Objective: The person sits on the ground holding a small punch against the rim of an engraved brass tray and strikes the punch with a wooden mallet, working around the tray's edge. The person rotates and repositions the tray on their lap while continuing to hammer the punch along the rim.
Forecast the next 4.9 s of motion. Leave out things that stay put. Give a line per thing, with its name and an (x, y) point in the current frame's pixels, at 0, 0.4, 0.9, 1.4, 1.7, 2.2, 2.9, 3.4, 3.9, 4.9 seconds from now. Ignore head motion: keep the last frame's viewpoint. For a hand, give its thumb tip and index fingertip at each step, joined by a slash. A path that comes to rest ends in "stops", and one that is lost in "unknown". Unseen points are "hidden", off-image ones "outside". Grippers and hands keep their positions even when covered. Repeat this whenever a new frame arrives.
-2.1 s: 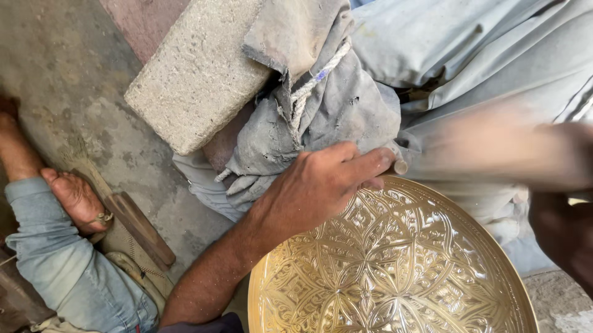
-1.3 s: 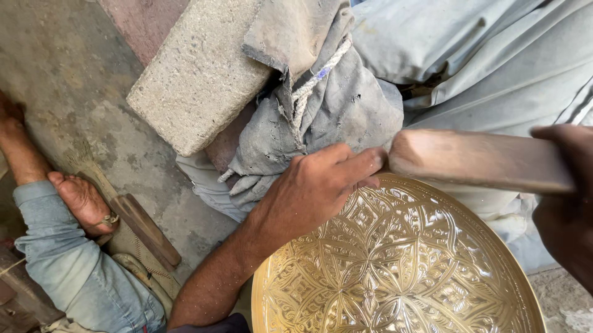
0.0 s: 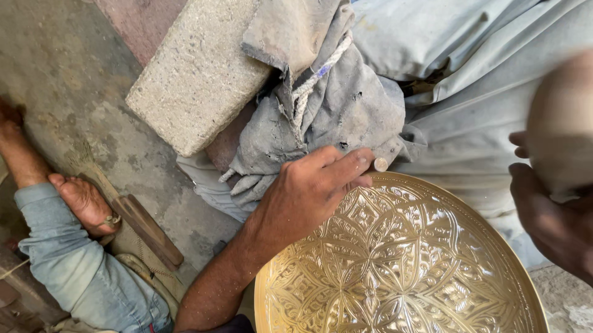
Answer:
engraved brass tray: (397, 265) (397, 265) (397, 265) (397, 265) (397, 265) (397, 265) (397, 265) (397, 265) (386, 285) (372, 272)
small metal punch: (378, 166) (375, 165) (369, 161) (360, 161) (354, 162) (347, 168) (347, 163) (259, 216) (202, 314) (391, 166)
wooden mallet: (562, 125) (541, 119) (491, 146) (448, 154) (534, 120) (445, 156) (499, 130) (487, 144) (574, 193) outside
left hand: (360, 183)/(372, 154) (352, 184)/(369, 153) (358, 182)/(362, 153) (348, 184)/(351, 153) (347, 184)/(348, 153) (345, 185)/(345, 154) (342, 186)/(339, 156) (295, 221)/(288, 207) (214, 320)/(198, 299) (387, 202)/(407, 153)
right hand: (536, 170)/(528, 134) (532, 170)/(520, 132) (531, 167)/(510, 126) (525, 166)/(508, 128) (516, 169)/(505, 127) (503, 165)/(500, 127) (506, 173)/(493, 128) (494, 181)/(497, 153) (497, 270)/(505, 232) (580, 205)/outside

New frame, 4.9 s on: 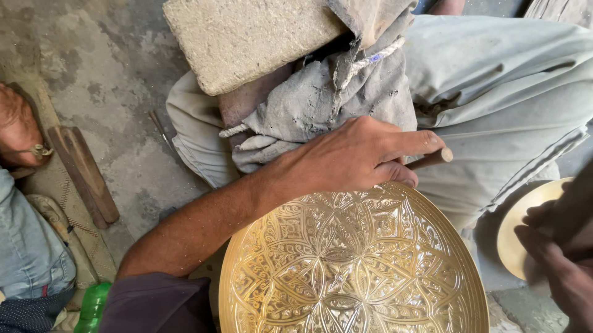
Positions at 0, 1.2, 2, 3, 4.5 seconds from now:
small metal punch: (431, 159) (435, 175) (439, 168) (423, 173) (412, 171)
wooden mallet: (574, 208) (551, 198) (568, 195) (492, 188) (533, 200)
left hand: (420, 189)/(447, 152) (413, 177)/(440, 167) (412, 174)/(440, 160) (393, 161)/(428, 159) (385, 175)/(409, 161)
right hand: (525, 238)/(546, 217) (540, 209)/(552, 199) (540, 193)/(544, 189) (516, 208)/(516, 200) (501, 207)/(510, 191)

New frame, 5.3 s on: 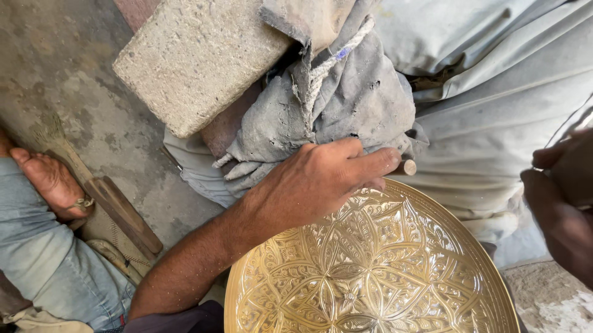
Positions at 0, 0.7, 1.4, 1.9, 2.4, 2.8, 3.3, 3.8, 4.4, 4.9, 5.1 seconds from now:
engraved brass tray: (369, 266) (369, 266) (369, 266) (369, 266) (369, 266) (369, 266) (369, 266) (369, 266) (407, 262) (409, 251) (409, 251)
small metal punch: (405, 168) (397, 170) (389, 173) (382, 169) (376, 168) (374, 167) (364, 165) (362, 173) (212, 255) (284, 176) (371, 137)
wooden mallet: (574, 171) (476, 166) (484, 174) (551, 174) (468, 157) (543, 163) (457, 160) (468, 157) hidden hidden hidden
left hand: (375, 179)/(393, 160) (374, 185)/(388, 160) (367, 183)/(383, 157) (364, 187)/(375, 157) (358, 188)/(367, 158) (359, 185)/(366, 157) (351, 184)/(357, 157) (342, 186)/(344, 165) (223, 260)/(204, 243) (309, 202)/(295, 175) (386, 171)/(378, 134)
right hand: (535, 179)/(546, 155) (528, 182)/(524, 165) (522, 182)/(517, 160) (519, 182)/(521, 162) (513, 175)/(514, 159) (515, 178)/(510, 155) (512, 176)/(498, 153) (493, 178)/(500, 147) (509, 296)/(501, 220) (499, 208)/(486, 165) (415, 174)/(414, 129)

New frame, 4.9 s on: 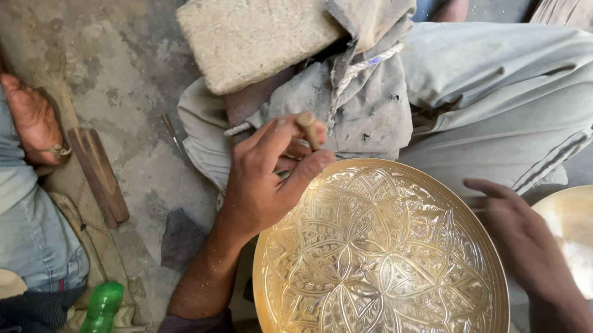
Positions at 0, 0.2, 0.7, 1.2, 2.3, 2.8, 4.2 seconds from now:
small metal punch: (309, 132) (382, 122) (437, 156) (444, 164) (439, 166) (437, 164) (425, 162)
wooden mallet: hidden hidden (485, 169) (521, 197) (559, 195) (488, 200) (475, 203)
left hand: (325, 157)/(318, 135) (389, 149)/(387, 123) (422, 174)/(446, 144) (424, 170)/(447, 153) (422, 177)/(439, 156) (421, 175)/(441, 154) (407, 170)/(428, 152)
right hand: (462, 217)/(457, 186) (399, 182)/(404, 147) (472, 222)/(487, 182) (521, 215)/(547, 193) (500, 226)/(523, 207) (495, 232)/(515, 214) (486, 231)/(499, 216)

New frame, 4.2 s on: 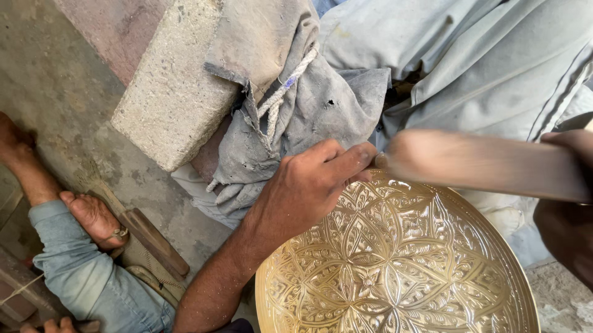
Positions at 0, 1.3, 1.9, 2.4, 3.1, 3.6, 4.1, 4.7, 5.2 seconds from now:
small metal punch: (378, 162) (372, 160) (357, 164) (358, 160) (349, 159) (337, 164) (341, 155) (336, 161) (330, 160)
wooden mallet: (489, 166) (489, 141) (465, 154) (528, 122) (547, 137) (468, 140) (549, 131) (512, 123) (461, 131)
left hand: (363, 176)/(374, 151) (356, 177)/(364, 153) (342, 178)/(354, 155) (344, 178)/(348, 153) (333, 177)/(340, 152) (322, 170)/(335, 150) (321, 173)/(331, 149) (311, 175)/(324, 152) (319, 181)/(320, 153)
right hand: (514, 195)/(525, 173) (501, 184)/(503, 165) (497, 174)/(496, 157) (494, 165)/(491, 149) (511, 156)/(518, 148) (511, 155)/(516, 146) (503, 153)/(507, 142) (485, 154)/(495, 129) (500, 137)/(505, 131)

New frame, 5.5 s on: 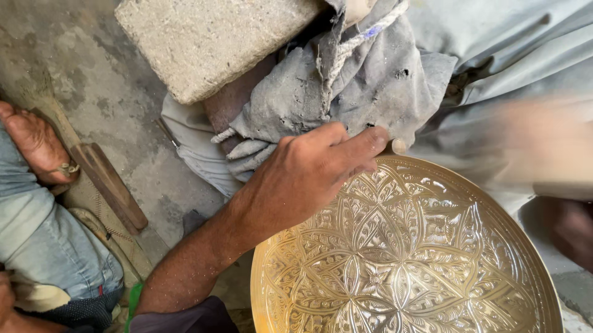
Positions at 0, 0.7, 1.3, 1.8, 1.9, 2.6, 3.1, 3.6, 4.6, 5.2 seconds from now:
engraved brass tray: (403, 253) (403, 253) (403, 253) (399, 265) (398, 266) (380, 275) stops
small metal punch: (396, 147) (385, 145) (381, 152) outside outside (251, 241) (480, 169) (483, 192) (478, 188) (478, 179)
wooden mallet: (547, 148) (571, 129) (573, 148) outside outside outside outside outside outside outside
left hand: (372, 171)/(386, 136) (364, 164)/(374, 136) (364, 176)/(375, 142) (223, 310)/(208, 299) (219, 321)/(201, 307) (281, 265)/(267, 241) (469, 206)/(502, 153) (440, 181)/(482, 178) (435, 183)/(469, 171) (439, 183)/(478, 167)
right hand: (531, 168)/(544, 161) (521, 175)/(540, 162) (516, 180)/(539, 163) (554, 216)/(530, 171) (540, 228)/(529, 181) (582, 261)/(583, 230) outside outside (574, 220)/outside (575, 215)/outside

